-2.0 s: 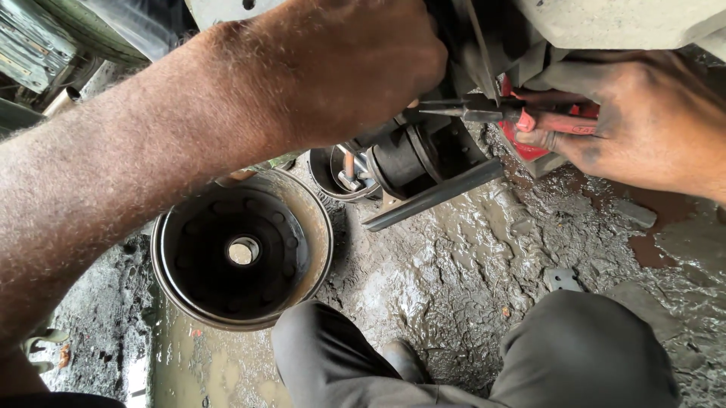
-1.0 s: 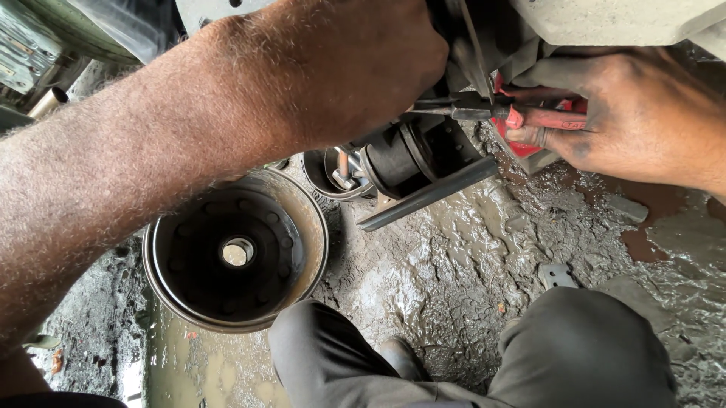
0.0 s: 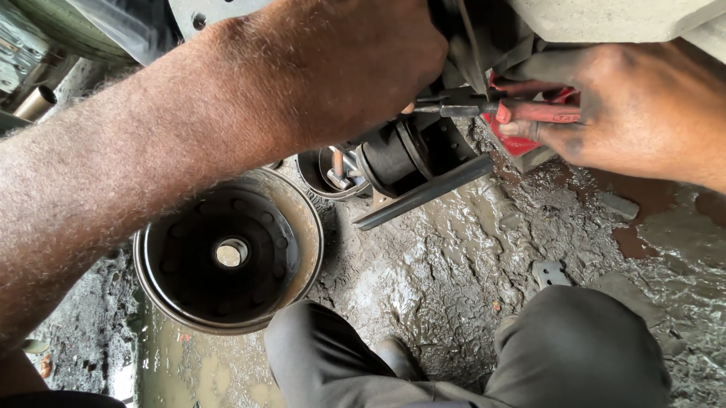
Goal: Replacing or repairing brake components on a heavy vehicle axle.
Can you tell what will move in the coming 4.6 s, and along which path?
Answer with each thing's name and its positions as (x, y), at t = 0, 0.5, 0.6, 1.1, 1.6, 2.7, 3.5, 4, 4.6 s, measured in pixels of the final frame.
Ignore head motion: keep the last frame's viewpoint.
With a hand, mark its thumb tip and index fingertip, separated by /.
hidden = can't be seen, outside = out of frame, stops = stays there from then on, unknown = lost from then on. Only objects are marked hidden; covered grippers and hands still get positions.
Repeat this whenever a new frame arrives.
red-handled circlip pliers: (490, 108) (497, 105) (499, 107) (504, 110) (515, 111) (527, 106) (527, 110) (514, 113) (514, 115)
left hand: (389, 75)/(373, 71) (349, 93)/(328, 89) (347, 84)/(335, 85) (341, 59)/(328, 65) (380, 77)/(411, 66) (392, 80)/(430, 72) (380, 75)/(412, 70) (376, 101)/(422, 91) (360, 111)/(404, 97)
right hand: (537, 123)/(508, 89) (548, 123)/(517, 82) (541, 124)/(521, 82) (540, 120)/(527, 86) (559, 117)/(538, 84) (530, 116)/(564, 86) (545, 120)/(564, 92) (529, 120)/(565, 88) (527, 117)/(557, 85)

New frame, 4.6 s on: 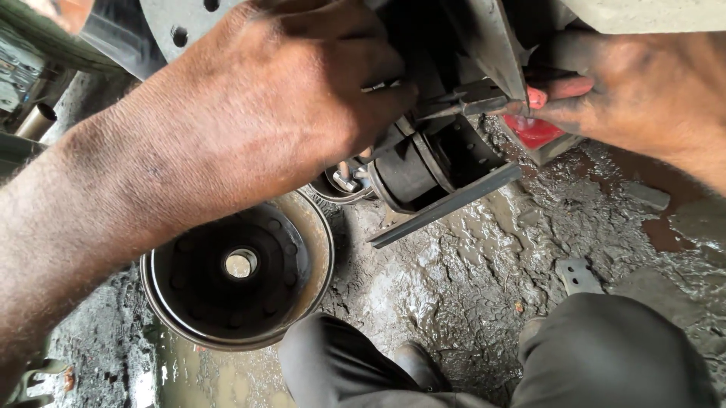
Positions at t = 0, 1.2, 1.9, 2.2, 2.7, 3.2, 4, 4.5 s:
red-handled circlip pliers: (510, 100) (502, 108) (524, 126) (513, 153) (468, 165) (458, 164) (467, 171) (469, 171)
left hand: (341, 110)/(387, 91) (358, 119)/(377, 95) (336, 121)/(365, 68) (352, 134)/(358, 72) (338, 132)/(319, 48) (343, 141)/(329, 64) (368, 131)/(389, 66) (365, 119)/(379, 55)
right hand: (524, 101)/(555, 64) (533, 120)/(530, 89) (520, 156)/(537, 159) (533, 182)/(535, 184) (495, 189)/(465, 208) (490, 177)/(458, 206) (494, 187)/(445, 208) (500, 178)/(469, 224)

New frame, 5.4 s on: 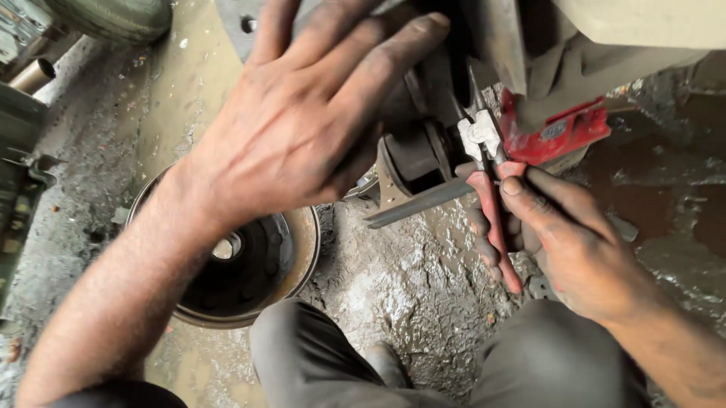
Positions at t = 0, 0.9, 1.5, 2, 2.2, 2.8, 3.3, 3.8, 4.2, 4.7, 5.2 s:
red-handled circlip pliers: (489, 163) (447, 178) (363, 241) (384, 197) (368, 186) (363, 179) (359, 174) stops
flat steel chisel: hidden hidden hidden hidden hidden (215, 286) (504, 265) (473, 259) (487, 246) stops
left hand: (378, 132)/(415, 33) (286, 231)/(256, 193) (340, 168)/(339, 158) (347, 161)/(346, 159) (320, 164)/(318, 164) (124, 308)/(176, 244) (329, 289)/(332, 284) (309, 283)/(320, 268) (311, 282)/(320, 266) (312, 285)/(319, 269) (314, 279)/(322, 265)
right hand: (511, 186)/(468, 197) (481, 194)/(455, 187) (370, 237)/(383, 252) (383, 188)/(391, 195) (371, 174)/(380, 169) (296, 368)/(322, 363) (509, 345)/(519, 259) (492, 319)/(494, 235) (494, 317)/(495, 233) (491, 309)/(487, 228) (517, 316)/(506, 234)

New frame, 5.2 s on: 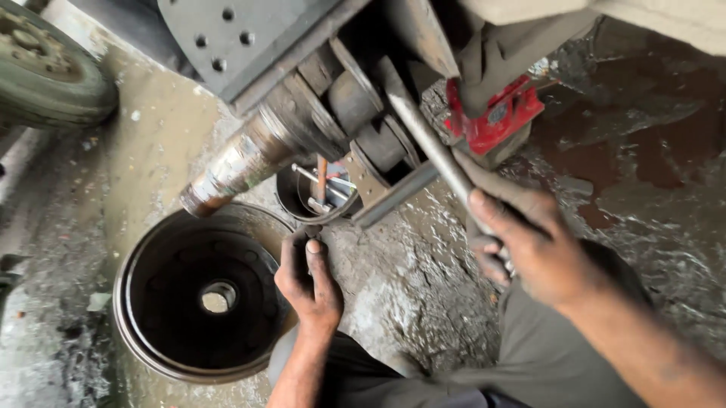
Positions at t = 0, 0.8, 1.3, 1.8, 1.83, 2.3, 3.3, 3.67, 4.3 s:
flat steel chisel: (445, 162) (437, 161) (369, 231) (388, 215) (391, 191) (379, 211) (432, 151) (395, 243) (397, 216)
left hand: (311, 239)/(314, 230) (319, 245)/(317, 234) (307, 242)/(305, 232) (312, 237)/(305, 234) (312, 237)/(305, 233) (319, 235)/(311, 232) (326, 227)/(317, 221) (300, 237)/(288, 230) (283, 238)/(268, 234)
right hand: (476, 201)/(455, 152) (462, 204)/(443, 152) (403, 269)/(384, 221) (406, 251)/(392, 206) (414, 237)/(401, 189) (417, 247)/(404, 202) (454, 190)/(438, 144) (426, 276)/(424, 282) (417, 250)/(421, 265)

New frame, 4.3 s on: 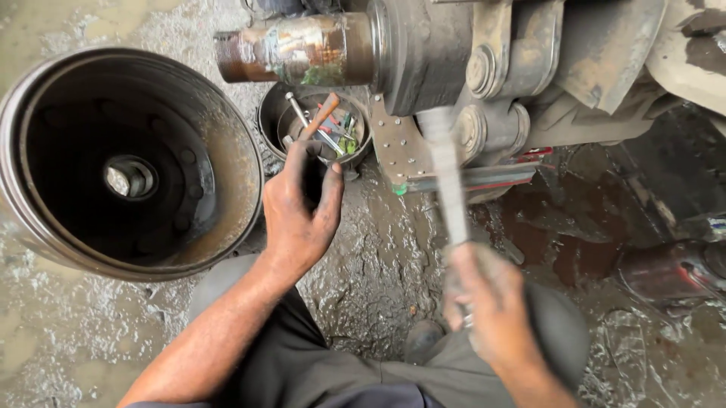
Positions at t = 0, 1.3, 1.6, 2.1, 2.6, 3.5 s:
flat steel chisel: (453, 210) (525, 205) (417, 222) (477, 214) (529, 219) (311, 156)
left hand: (336, 163)/(323, 149) (355, 172)/(347, 162) (354, 173)/(347, 160) (353, 171)/(341, 156) (405, 209)/(397, 194) (318, 150)/(324, 156)
right hand: (460, 250)/(445, 266) (520, 248)/(487, 267) (440, 263)/(430, 279) (477, 267)/(460, 281) (497, 263)/(481, 280) (378, 259)/(375, 239)

